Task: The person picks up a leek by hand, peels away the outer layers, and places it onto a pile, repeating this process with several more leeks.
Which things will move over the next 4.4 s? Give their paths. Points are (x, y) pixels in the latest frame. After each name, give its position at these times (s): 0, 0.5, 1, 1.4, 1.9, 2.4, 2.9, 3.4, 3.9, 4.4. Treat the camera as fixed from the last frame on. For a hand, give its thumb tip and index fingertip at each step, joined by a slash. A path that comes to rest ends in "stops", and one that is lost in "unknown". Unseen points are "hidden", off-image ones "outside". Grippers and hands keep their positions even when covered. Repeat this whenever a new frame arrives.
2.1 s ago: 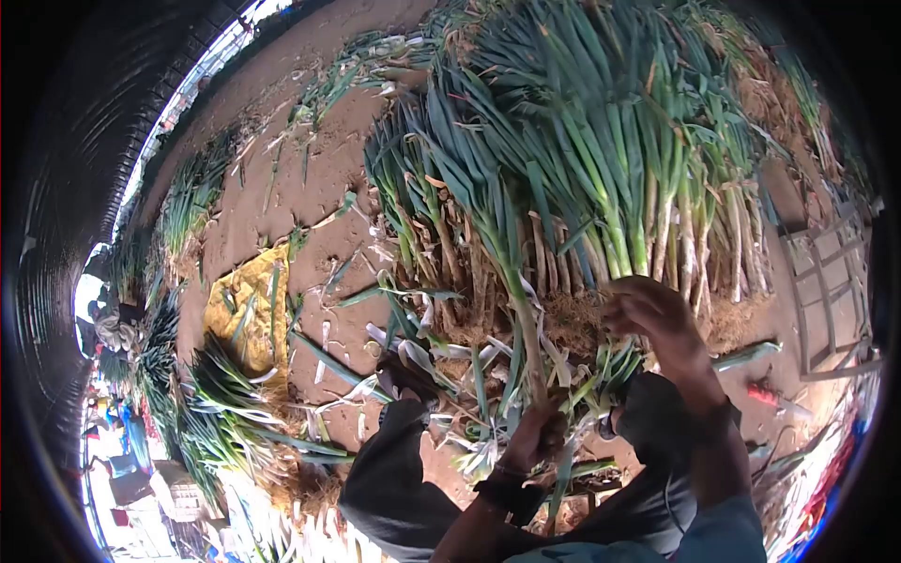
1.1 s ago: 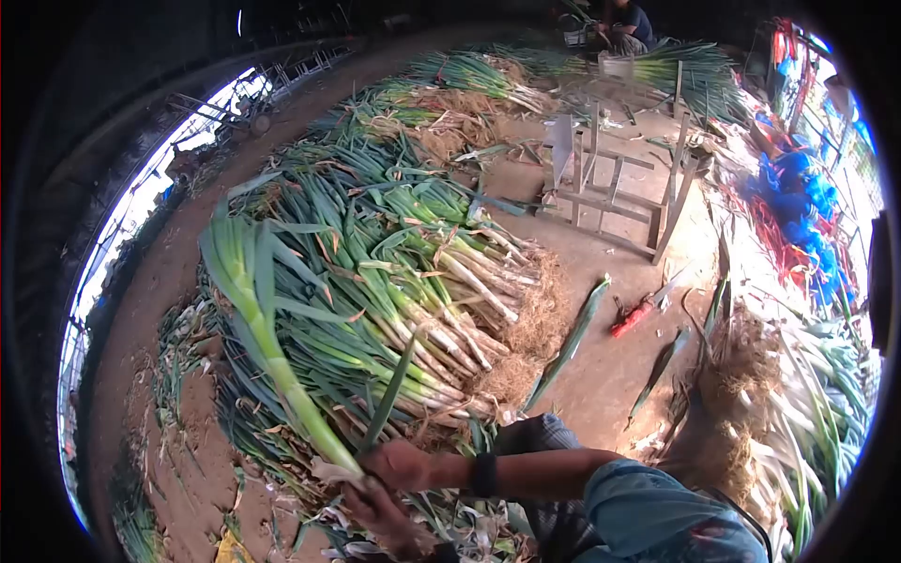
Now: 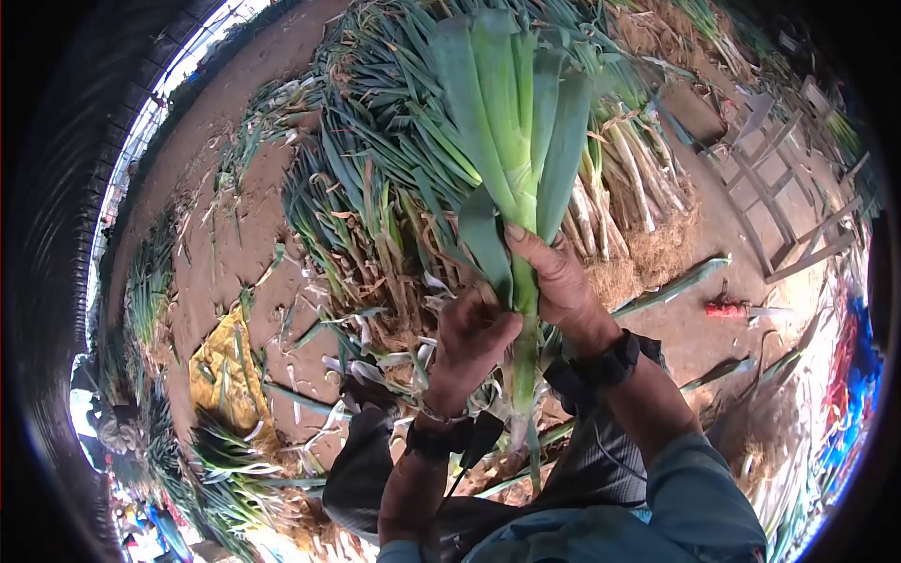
large leek with green leaves: (524, 253) (526, 270) (538, 258) (550, 257) (540, 271) (547, 263) (545, 277) (547, 286) (519, 350) (489, 310)
left hand: (512, 314)/(507, 308) (481, 358)/(465, 337) (519, 319)/(511, 306) (531, 359)/(529, 350) (496, 413)/(488, 391) (505, 335)/(497, 326) (322, 401)/(325, 397) (272, 436)/(276, 439) (470, 466)/(458, 437) (448, 516)/(428, 487)
right hand: (512, 224)/(491, 217) (513, 221)/(505, 225) (528, 201)/(532, 203) (544, 188)/(552, 193) (549, 191)/(548, 202) (567, 203)/(520, 223) (626, 184)/(597, 187) (641, 175)/(623, 184) (564, 195)/(552, 182) (471, 219)/(471, 225)

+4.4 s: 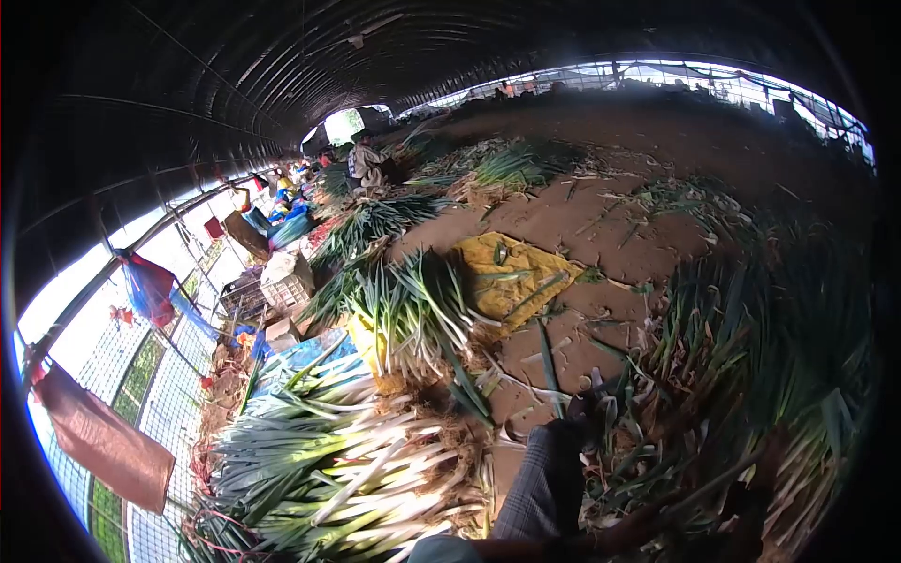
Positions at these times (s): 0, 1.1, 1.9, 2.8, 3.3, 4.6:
large leek with green leaves: (732, 472) (750, 460) (741, 377) (321, 395) hidden hidden
thick leek with green leaves: hidden hidden hidden hidden (731, 353) (722, 417)
left hand: (666, 516)/(679, 493) (661, 514)/(672, 487) (667, 484)/(672, 458) (386, 385)/(367, 385) (691, 380)/(688, 365) (628, 536)/(637, 520)
right hand: (783, 424)/(778, 427) (799, 400)/(803, 379) (743, 390)/(738, 378) (731, 448)/(731, 445) (790, 419)/(786, 418) (772, 400)/(767, 391)

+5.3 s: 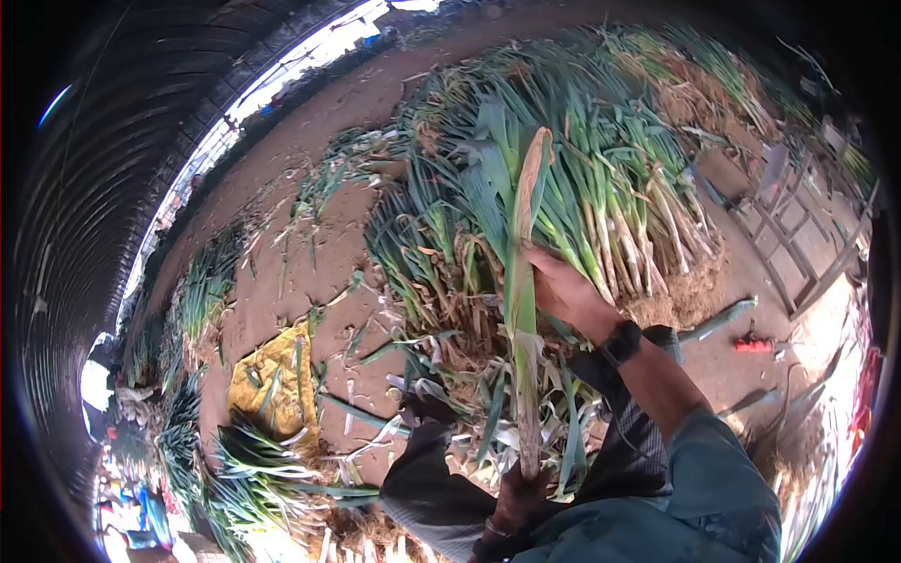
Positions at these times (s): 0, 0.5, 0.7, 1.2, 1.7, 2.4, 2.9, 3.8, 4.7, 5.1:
thick leek with green leaves: (521, 296) (574, 275) (598, 272) (576, 268) (587, 268) (588, 273) (577, 272) (601, 278) (585, 315) (597, 300)
left hand: (548, 472)/(540, 458) (534, 314)/(536, 313) (481, 397)/(485, 400) (577, 294)/(567, 273) (587, 289)/(582, 276) (466, 390)/(467, 389) (545, 321)/(520, 288) (580, 301)/(575, 294) (322, 478)/(321, 481) (416, 384)/(402, 363)
right hand: (523, 253)/(505, 248) (580, 232)/(571, 228) (604, 217)/(598, 213) (583, 239)/(562, 239) (594, 237)/(578, 228) (603, 225)/(589, 224) (593, 233)/(574, 229) (627, 223)/(602, 243) (653, 222)/(642, 238) (658, 209)/(644, 218)

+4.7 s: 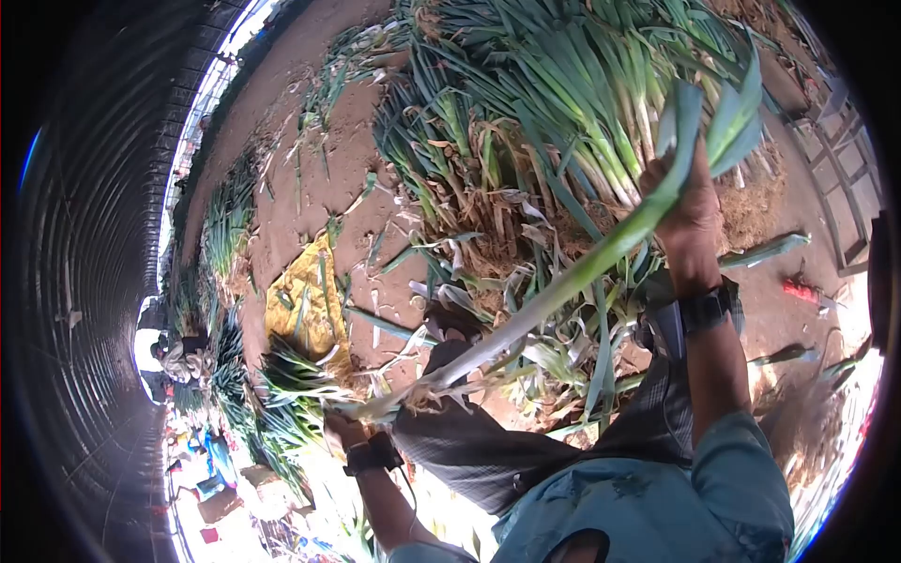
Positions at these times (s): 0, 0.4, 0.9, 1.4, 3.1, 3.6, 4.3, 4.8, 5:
thick leek with green leaves: (619, 242) (630, 217) (627, 224) (591, 210) hidden hidden hidden hidden hidden
left hand: (340, 416)/(340, 419) (409, 327)/(392, 303) (573, 384)/(581, 354) (450, 483)/(439, 459) (549, 328)/(550, 318) (468, 264)/(469, 260) (511, 259)/(516, 262) (488, 230)/(475, 226) (454, 237)/(448, 241)
right hand: (721, 133)/(703, 153) (725, 114)/(705, 123) (623, 139)/(625, 146) (597, 135)/(600, 139) unknown

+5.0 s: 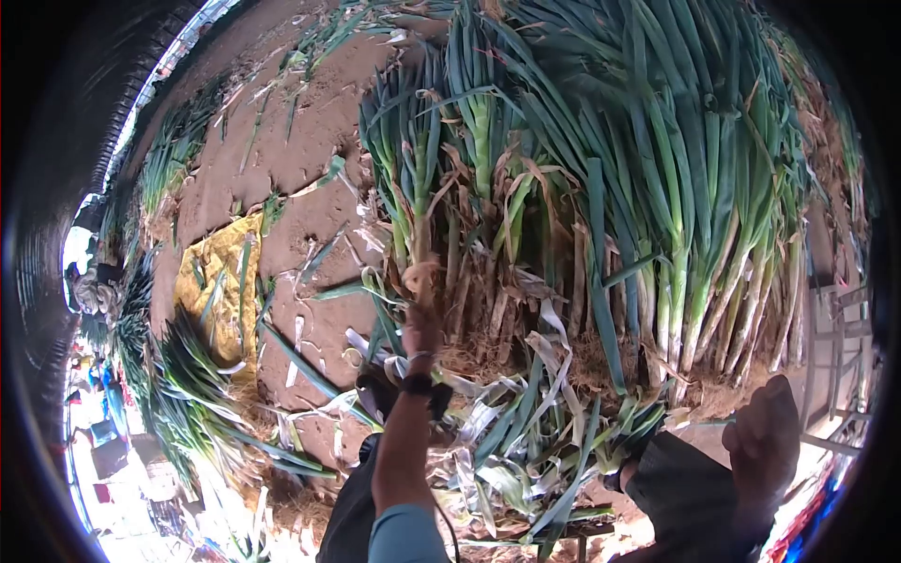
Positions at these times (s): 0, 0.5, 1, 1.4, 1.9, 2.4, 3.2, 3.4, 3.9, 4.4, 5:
slender leek with long green leaves: (421, 218) (476, 297) (712, 562) (782, 297) (688, 234) (712, 238) hidden hidden hidden (768, 549) (780, 497)
left hand: (431, 311)/(420, 311) (542, 415)/(542, 416) outside (437, 288)/(428, 258) (443, 194)/(446, 169) (432, 335)/(431, 328) outside outside outside outside (629, 523)/(632, 514)
right hand: (785, 399)/(772, 388) (772, 457)/(766, 437) (717, 534)/(701, 519) (786, 269)/(775, 272) (692, 225)/(687, 238) (697, 234)/(693, 236) unknown

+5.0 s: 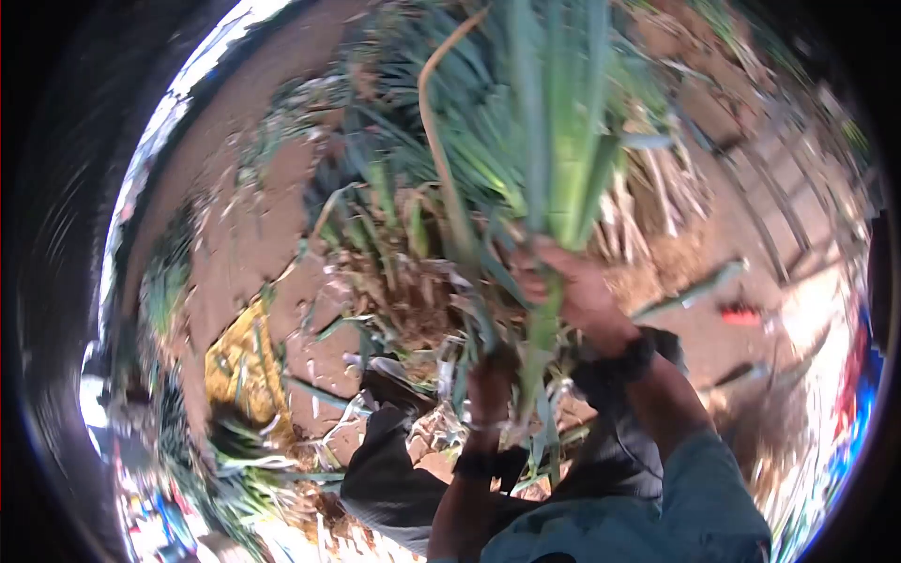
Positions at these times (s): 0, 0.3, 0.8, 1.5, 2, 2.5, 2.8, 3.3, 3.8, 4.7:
slender leek with long green leaves: (555, 267) (554, 286) (522, 279) (540, 290) (611, 289) (566, 456) outside outside (744, 501) (507, 496)
left hand: (511, 364)/(513, 358) (486, 380)/(465, 363) (526, 379)/(515, 338) (377, 410)/(382, 403) (304, 490)/(269, 483) (501, 516)/(489, 486) outside/(446, 560) outside (318, 496)/(311, 489) (489, 548)/(475, 551)
right hand: (542, 244)/(533, 239) (545, 225)/(542, 223) (516, 265)/(516, 270) (552, 226)/(540, 221) (632, 251)/(617, 222) (571, 452)/(524, 347) outside (721, 547)/(735, 506) unknown

